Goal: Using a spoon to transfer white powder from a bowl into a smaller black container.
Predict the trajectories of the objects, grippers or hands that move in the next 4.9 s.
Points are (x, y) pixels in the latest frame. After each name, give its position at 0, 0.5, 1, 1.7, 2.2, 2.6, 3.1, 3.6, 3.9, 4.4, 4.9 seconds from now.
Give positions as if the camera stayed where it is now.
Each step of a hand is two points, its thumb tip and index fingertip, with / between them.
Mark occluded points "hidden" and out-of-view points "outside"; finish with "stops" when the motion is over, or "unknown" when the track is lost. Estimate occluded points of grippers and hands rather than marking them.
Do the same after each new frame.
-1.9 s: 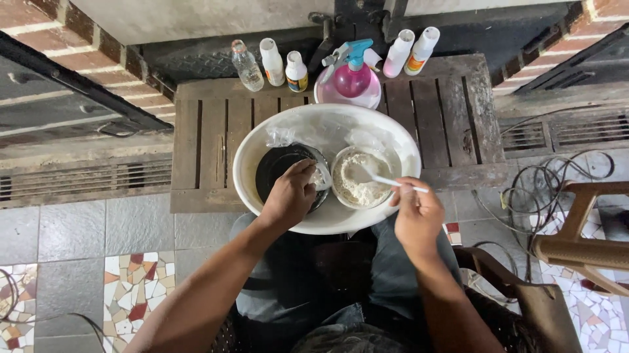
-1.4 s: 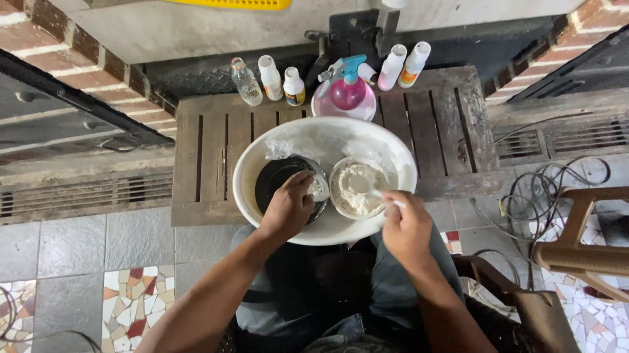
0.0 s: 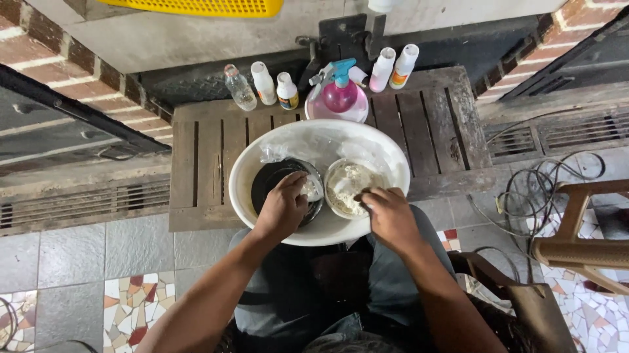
white plastic spoon: (353, 195) (379, 191) (384, 188) (386, 186) (384, 188) (323, 205) (381, 194) (386, 190) (389, 190) (391, 188) (342, 199)
right hand: (373, 203)/(360, 200) (390, 193)/(385, 190) (396, 194)/(392, 189) (399, 190)/(395, 187) (410, 193)/(400, 189) (330, 212)/(323, 207) (391, 197)/(387, 194) (394, 197)/(393, 192) (396, 195)/(394, 192) (406, 192)/(401, 190) (358, 203)/(354, 198)

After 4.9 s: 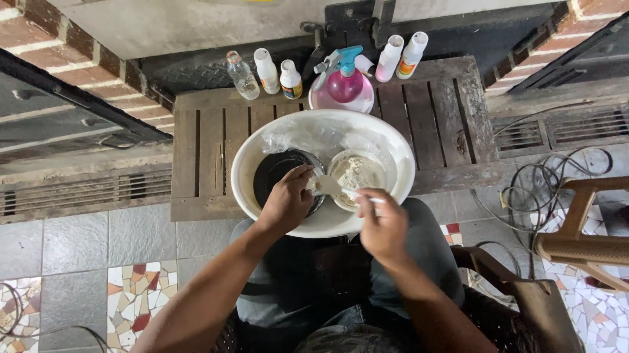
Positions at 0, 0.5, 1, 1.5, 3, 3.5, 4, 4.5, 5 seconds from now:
white plastic spoon: (346, 192) (388, 180) (383, 189) (386, 183) (387, 183) (387, 182) (396, 180) (335, 194) (376, 185)
right hand: (362, 197)/(358, 191) (403, 189)/(394, 183) (391, 195)/(382, 188) (393, 187)/(384, 179) (398, 187)/(395, 182) (398, 187)/(394, 182) (420, 186)/(411, 181) (342, 201)/(334, 194) (386, 187)/(376, 181)

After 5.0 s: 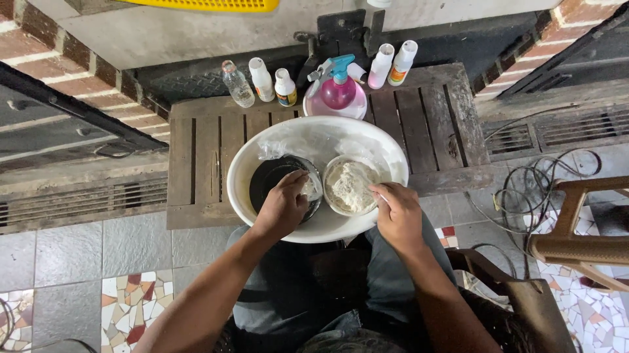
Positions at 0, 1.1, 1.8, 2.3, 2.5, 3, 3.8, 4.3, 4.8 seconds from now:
white plastic spoon: (371, 189) (364, 195) (371, 193) (362, 197) (360, 201) (362, 196) (365, 193) (370, 188) (373, 189)
right hand: (380, 191)/(370, 185) (376, 204)/(370, 200) (382, 199)/(377, 194) (374, 206)/(368, 201) (371, 206)/(363, 203) (371, 204)/(366, 200) (377, 197)/(371, 193) (379, 193)/(377, 190) (384, 192)/(380, 190)

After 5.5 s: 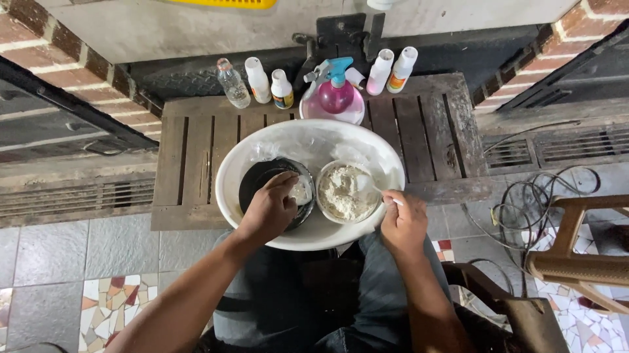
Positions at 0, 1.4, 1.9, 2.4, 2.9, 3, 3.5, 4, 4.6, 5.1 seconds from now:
white plastic spoon: (376, 190) (385, 191) (389, 192) (324, 201) (382, 192) (382, 192) (384, 192) (387, 191) (330, 200) (308, 195)
right hand: (390, 198)/(385, 195) (402, 193)/(396, 193) (411, 196)/(403, 193) (337, 209)/(332, 204) (395, 193)/(391, 193) (394, 193)/(390, 192) (397, 195)/(392, 194) (403, 192)/(396, 193) (341, 201)/(339, 197) (324, 203)/(307, 196)

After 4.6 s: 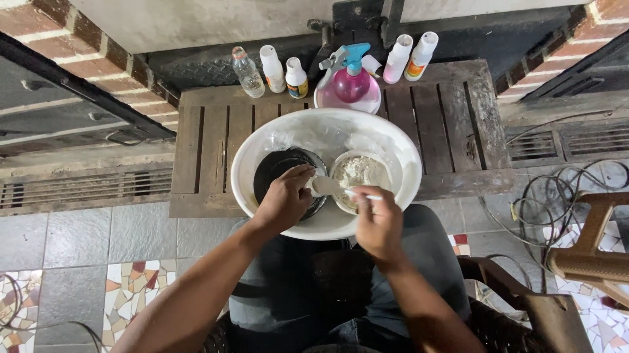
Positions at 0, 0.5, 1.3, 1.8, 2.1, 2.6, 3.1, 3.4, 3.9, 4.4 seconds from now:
white plastic spoon: (344, 191) (322, 187) (347, 191) (391, 187) (388, 188) (397, 186) (398, 186) (399, 187) (403, 186) (357, 191)
right hand: (355, 192)/(353, 188) (338, 195)/(321, 187) (361, 197)/(355, 193) (405, 192)/(400, 190) (401, 192)/(398, 189) (408, 192)/(404, 191) (411, 190)/(408, 188) (410, 190)/(407, 189) (418, 189)/(413, 188) (378, 192)/(371, 189)

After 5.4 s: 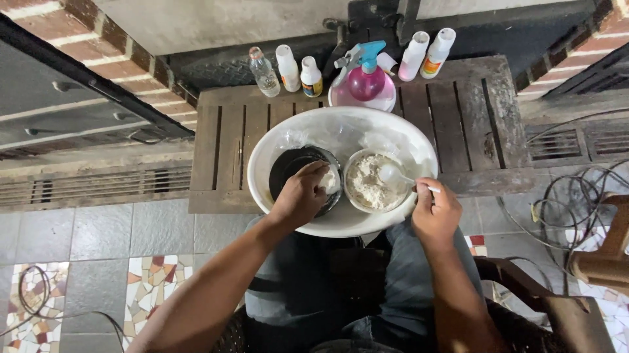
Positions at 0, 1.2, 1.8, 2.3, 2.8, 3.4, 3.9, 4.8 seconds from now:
white plastic spoon: (408, 180) (421, 181) (381, 187) (398, 183) (408, 180) (421, 176) (418, 179) (424, 178)
right hand: (421, 182)/(418, 181) (439, 183)/(432, 182) (401, 186)/(393, 187) (414, 190)/(409, 185) (425, 181)/(418, 180) (437, 178)/(432, 179) (434, 181)/(428, 180) (445, 179)/(437, 179)

